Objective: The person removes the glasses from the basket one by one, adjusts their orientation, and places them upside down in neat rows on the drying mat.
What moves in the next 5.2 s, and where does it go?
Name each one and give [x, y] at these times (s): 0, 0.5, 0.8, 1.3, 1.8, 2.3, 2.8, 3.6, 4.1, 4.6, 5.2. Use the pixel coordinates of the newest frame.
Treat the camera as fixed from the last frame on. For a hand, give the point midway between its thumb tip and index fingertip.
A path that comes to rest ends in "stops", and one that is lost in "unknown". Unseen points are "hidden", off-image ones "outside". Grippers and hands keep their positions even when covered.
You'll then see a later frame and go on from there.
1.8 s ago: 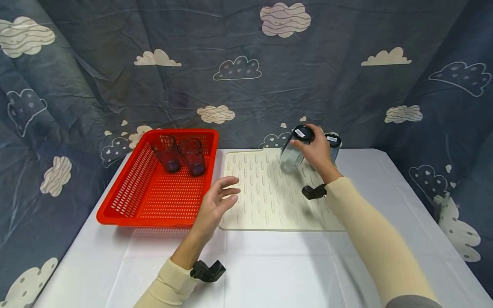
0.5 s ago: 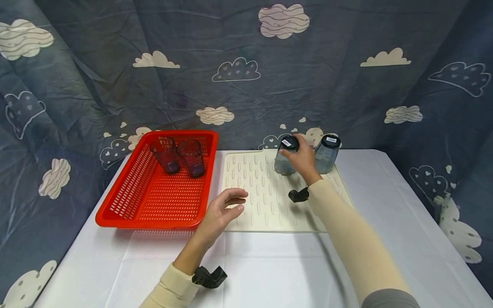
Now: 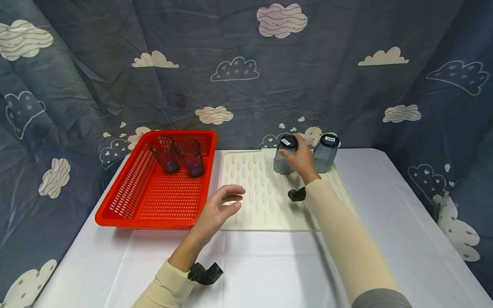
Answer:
left hand: [250, 197] [247, 195] [244, 195] [240, 197] [239, 197] [231, 196] [219, 195] [191, 152] [180, 133] [170, 133] [169, 143]
right hand: [293, 142] [296, 139] [296, 135] [290, 148] [294, 174] [294, 177] [293, 183] [292, 182] [292, 181] [289, 183] [288, 185]

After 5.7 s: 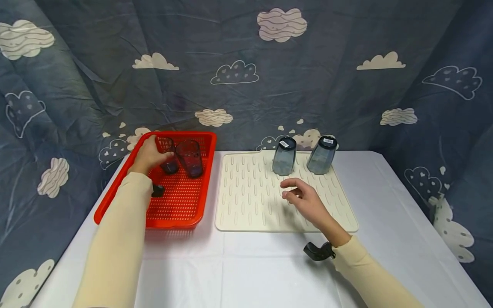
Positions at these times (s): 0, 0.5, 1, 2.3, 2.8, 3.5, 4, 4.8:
smoky blue drinking glass: [166, 156] [167, 158] [166, 162] [159, 160] [146, 138] [147, 135] [169, 138] [223, 165]
left hand: [173, 146] [175, 148] [170, 157] [164, 155] [147, 134] [148, 129] [167, 132] [212, 160]

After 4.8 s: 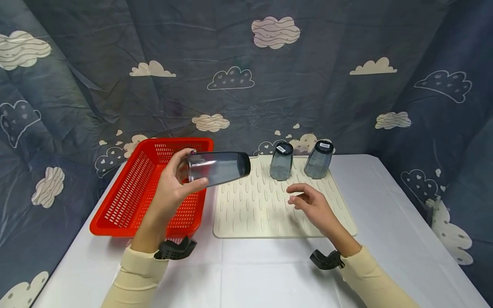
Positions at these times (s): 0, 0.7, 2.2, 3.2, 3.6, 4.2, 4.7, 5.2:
smoky blue drinking glass: [218, 168] [239, 188] [257, 204] [262, 204] [264, 202] [268, 198] [277, 191] [285, 174]
left hand: [208, 165] [232, 183] [251, 199] [253, 198] [255, 195] [251, 197] [240, 198] [239, 197]
right hand: [295, 193] [294, 192] [295, 199] [283, 202] [285, 199] [287, 196] [297, 188] [308, 164]

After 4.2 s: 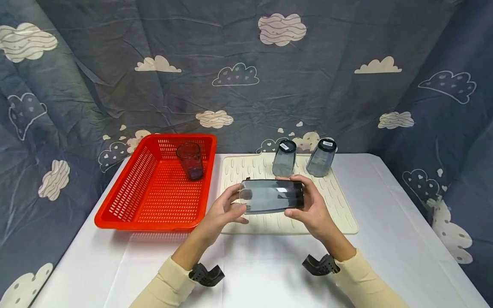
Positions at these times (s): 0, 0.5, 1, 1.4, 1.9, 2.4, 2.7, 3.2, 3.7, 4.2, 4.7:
smoky blue drinking glass: [272, 195] [281, 188] [288, 171] [287, 167] [275, 160] [264, 152] [254, 150] [250, 151] [250, 152] [249, 154] [250, 158]
left hand: [255, 193] [244, 194] [243, 194] [239, 189] [234, 190] [233, 189] [232, 188] [231, 188] [230, 188] [231, 191] [232, 197]
right hand: [291, 193] [301, 185] [312, 161] [308, 151] [291, 146] [276, 139] [264, 138] [255, 139] [255, 140] [254, 142] [255, 146]

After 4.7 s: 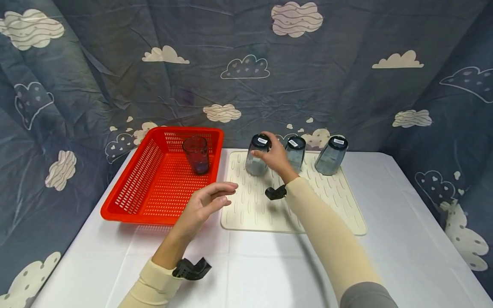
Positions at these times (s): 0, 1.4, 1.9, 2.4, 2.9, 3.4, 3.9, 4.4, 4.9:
left hand: [239, 194] [229, 193] [224, 192] [222, 192] [216, 194] [215, 195] [210, 189] [196, 165] [197, 149]
right hand: [263, 142] [263, 145] [262, 144] [269, 141] [292, 156] [304, 171] [305, 175] [305, 184] [303, 186]

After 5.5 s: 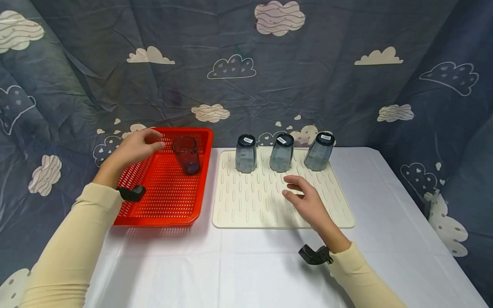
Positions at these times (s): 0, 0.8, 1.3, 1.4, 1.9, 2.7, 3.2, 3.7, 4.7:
smoky blue drinking glass: [187, 155] [187, 155] [187, 155] [188, 155] [187, 154] [189, 158] [190, 159] [189, 159] [159, 134]
left hand: [173, 141] [185, 148] [196, 144] [195, 145] [194, 146] [195, 153] [196, 156] [197, 156] [162, 131]

